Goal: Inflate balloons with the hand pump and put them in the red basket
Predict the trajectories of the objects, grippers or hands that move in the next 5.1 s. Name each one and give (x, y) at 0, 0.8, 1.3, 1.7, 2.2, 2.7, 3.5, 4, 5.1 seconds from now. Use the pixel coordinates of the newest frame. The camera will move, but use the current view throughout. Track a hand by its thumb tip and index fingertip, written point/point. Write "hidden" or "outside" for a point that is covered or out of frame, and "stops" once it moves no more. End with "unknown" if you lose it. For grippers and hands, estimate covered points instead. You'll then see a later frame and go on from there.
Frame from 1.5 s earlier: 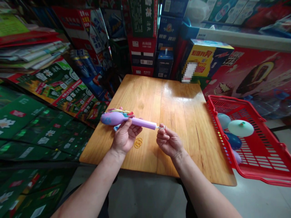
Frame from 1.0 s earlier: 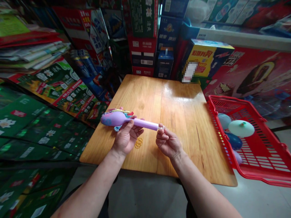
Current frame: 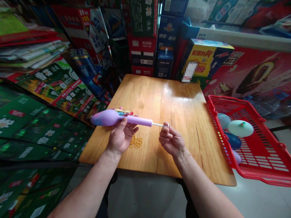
purple balloon with blue tip: (106, 118) (113, 122) (107, 120) (107, 117) (113, 121) (109, 122) (106, 119) (111, 118) (110, 119)
purple hand pump: (139, 121) (146, 125) (142, 123) (140, 122) (146, 125) (145, 125) (141, 123) (143, 125) (145, 125)
left hand: (126, 118)/(130, 114) (134, 123)/(137, 119) (129, 119)/(132, 114) (127, 118)/(130, 115) (134, 122)/(136, 118) (133, 123)/(135, 119) (127, 118)/(129, 115) (130, 120)/(132, 118) (133, 123)/(134, 120)
right hand: (167, 126)/(167, 124) (161, 128)/(161, 126) (164, 125)/(164, 124) (168, 122)/(165, 125) (163, 125)/(162, 127) (160, 128)/(161, 126) (165, 125)/(166, 125) (159, 129)/(160, 127) (159, 128)/(160, 127)

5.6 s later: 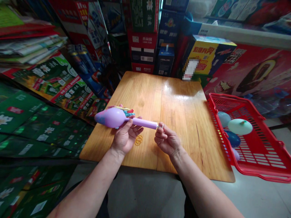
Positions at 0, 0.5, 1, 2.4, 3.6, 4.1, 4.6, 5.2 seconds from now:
purple balloon with blue tip: (111, 117) (109, 117) (100, 114) (104, 115) (102, 115) (101, 114) (109, 113) (109, 115)
purple hand pump: (145, 123) (146, 123) (136, 118) (141, 121) (139, 122) (137, 119) (142, 123) (143, 124)
left hand: (133, 119)/(134, 117) (131, 118)/(132, 115) (124, 114)/(126, 111) (126, 117)/(128, 114) (125, 117)/(127, 113) (125, 116)/(127, 113) (128, 117)/(130, 115) (130, 118)/(132, 116)
right hand: (160, 125)/(161, 125) (163, 124)/(163, 124) (165, 123)/(166, 122) (163, 124)/(163, 124) (162, 124)/(163, 124) (165, 123)/(166, 122) (161, 125)/(162, 125) (161, 125)/(161, 125)

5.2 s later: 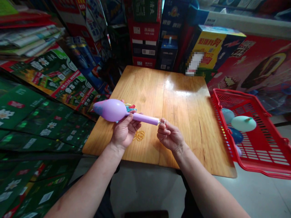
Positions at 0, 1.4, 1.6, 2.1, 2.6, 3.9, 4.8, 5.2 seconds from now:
purple balloon with blue tip: (110, 110) (95, 107) (112, 112) (98, 107) (108, 109) (108, 107) (110, 110) (102, 107)
purple hand pump: (145, 119) (133, 112) (145, 120) (135, 112) (143, 118) (145, 116) (146, 118) (139, 114)
left hand: (132, 113)/(134, 111) (123, 109)/(124, 107) (133, 115)/(135, 113) (125, 109)/(127, 107) (129, 112)/(131, 110) (130, 111)/(131, 107) (132, 113)/(134, 110) (128, 110)/(130, 108)
right hand: (164, 121)/(164, 120) (168, 120)/(168, 118) (161, 122)/(162, 122) (169, 119)/(171, 117) (164, 120)/(165, 120) (170, 120)/(166, 119) (167, 121)/(166, 120) (171, 119)/(170, 118)

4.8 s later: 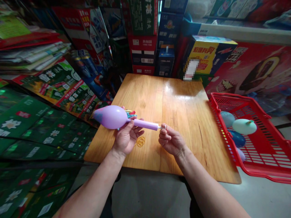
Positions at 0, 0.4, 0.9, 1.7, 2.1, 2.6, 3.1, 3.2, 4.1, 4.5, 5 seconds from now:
purple balloon with blue tip: (111, 117) (104, 114) (115, 116) (103, 116) (114, 117) (112, 120) (107, 118) (114, 120) (111, 117) (113, 118) (110, 117)
purple hand pump: (145, 124) (139, 120) (146, 125) (139, 120) (146, 125) (148, 126) (143, 123) (148, 126) (146, 125) (148, 125) (144, 125)

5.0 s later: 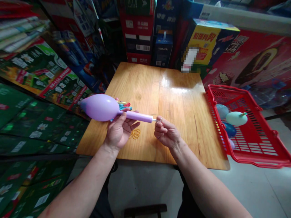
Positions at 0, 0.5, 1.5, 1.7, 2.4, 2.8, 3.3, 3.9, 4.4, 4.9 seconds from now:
purple balloon with blue tip: (100, 107) (88, 105) (101, 110) (91, 106) (89, 105) (105, 108) (103, 109) (102, 108) (99, 109) (86, 103)
purple hand pump: (139, 117) (130, 111) (141, 117) (133, 113) (130, 111) (141, 117) (141, 117) (141, 118) (140, 118) (129, 111)
left hand: (125, 111)/(128, 108) (120, 109)/(122, 106) (129, 113)/(132, 110) (120, 108)/(122, 106) (120, 109)/(122, 106) (128, 113)/(131, 111) (130, 115)/(132, 112) (129, 115)/(132, 113) (125, 112)/(128, 109) (118, 109)/(120, 106)

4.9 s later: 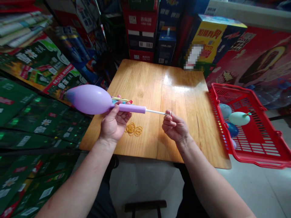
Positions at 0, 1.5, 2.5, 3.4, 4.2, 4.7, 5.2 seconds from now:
purple balloon with blue tip: (90, 99) (103, 108) (93, 105) (101, 104) (100, 104) (73, 95) (82, 99)
purple hand pump: (132, 108) (142, 116) (136, 113) (140, 116) (141, 117) (146, 113) (138, 115)
left hand: (121, 106)/(123, 104) (131, 112)/(133, 110) (123, 109)/(126, 106) (127, 112)/(130, 110) (129, 112)/(131, 110) (101, 103)/(104, 103) (108, 106)/(111, 105)
right hand: (166, 113)/(168, 113) (158, 117)/(158, 117) (162, 116)/(163, 115) (157, 117)/(157, 118) (155, 116)/(154, 118) (155, 113)/(155, 113) (147, 119)/(147, 114)

